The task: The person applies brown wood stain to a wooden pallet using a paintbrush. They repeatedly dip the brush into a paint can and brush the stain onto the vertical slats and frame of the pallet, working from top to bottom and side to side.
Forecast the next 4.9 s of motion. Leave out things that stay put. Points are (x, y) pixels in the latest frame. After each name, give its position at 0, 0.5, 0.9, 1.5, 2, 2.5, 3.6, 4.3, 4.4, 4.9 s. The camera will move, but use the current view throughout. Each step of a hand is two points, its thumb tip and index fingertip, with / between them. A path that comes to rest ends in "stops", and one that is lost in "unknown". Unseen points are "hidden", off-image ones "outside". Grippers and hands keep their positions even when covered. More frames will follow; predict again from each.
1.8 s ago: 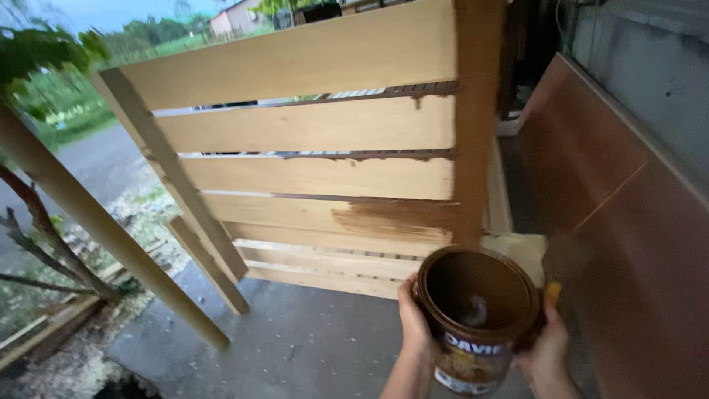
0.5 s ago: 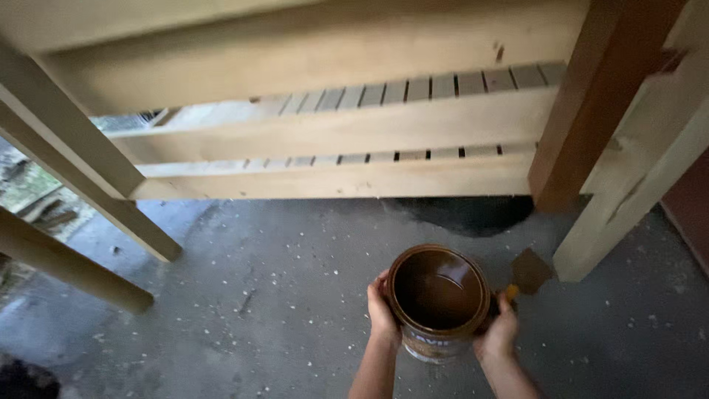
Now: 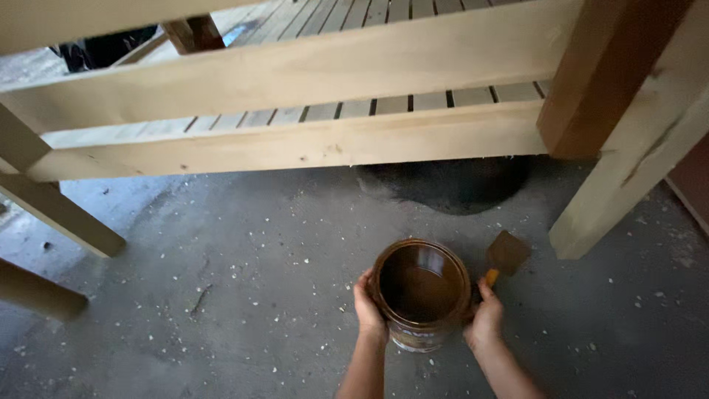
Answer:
paintbrush with yellow and black handle: (496, 269) (470, 261) (468, 258) (464, 253) (451, 248) (482, 253) (579, 41) hidden hidden hidden
left hand: (358, 274)/(378, 260) (335, 261)/(339, 247) (330, 269)/(333, 254) (331, 261)/(338, 248) (341, 258)/(346, 244) (347, 257)/(353, 244) (219, 19)/(228, 26) unknown
right hand: (485, 274)/(469, 274) (481, 286)/(483, 283) (427, 276)/(426, 269) (474, 224)/(481, 219) (470, 239)/(469, 234) (488, 236)/(492, 231) (704, 17)/(654, 36) unknown

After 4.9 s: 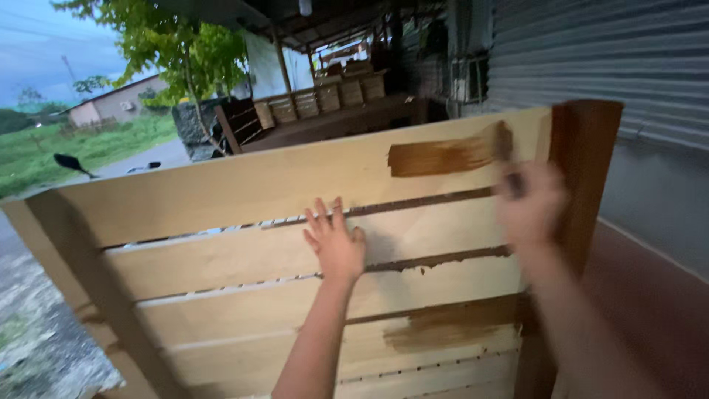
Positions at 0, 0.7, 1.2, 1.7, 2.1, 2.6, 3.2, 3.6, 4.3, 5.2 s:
paintbrush with yellow and black handle: (507, 161) (570, 150) (437, 175) (563, 149) (561, 150) (539, 155) (486, 160) (475, 158) (379, 180) (373, 172)
left hand: (358, 230)/(334, 199) (350, 203)/(318, 166) (342, 203)/(320, 167) (346, 201)/(321, 163) (348, 205)/(321, 167) (352, 206)/(325, 168) (350, 207)/(326, 169) (337, 208)/(334, 167) (322, 216)/(305, 169) (312, 208)/(287, 171)
right hand: (502, 178)/(514, 172) (577, 150)/(589, 152) (441, 183)/(450, 182) (552, 164)/(563, 163) (548, 159)/(560, 157) (520, 164)/(536, 166) (483, 185)/(488, 182) (466, 181)/(464, 179) (377, 207)/(373, 205) (374, 178)/(385, 177)

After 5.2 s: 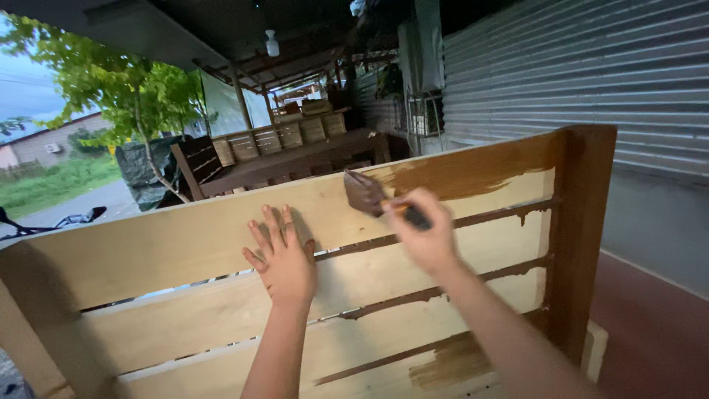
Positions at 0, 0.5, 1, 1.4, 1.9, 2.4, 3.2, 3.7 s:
paintbrush with yellow and black handle: (384, 203) (531, 178) (471, 208) (425, 234) (529, 200) (443, 238) (515, 230) (520, 224)
left hand: (312, 244)/(286, 207) (332, 249)/(307, 216) (321, 263)/(296, 228) (321, 260)/(297, 225) (348, 258)/(326, 225) (348, 261)/(327, 227) (370, 257)/(349, 221) (359, 262)/(337, 228)
right hand: (387, 208)/(397, 206) (541, 176)/(550, 177) (461, 228)/(465, 229) (433, 251)/(436, 243) (530, 221)/(533, 213) (446, 252)/(446, 244) (515, 253)/(523, 249) (522, 245)/(528, 239)

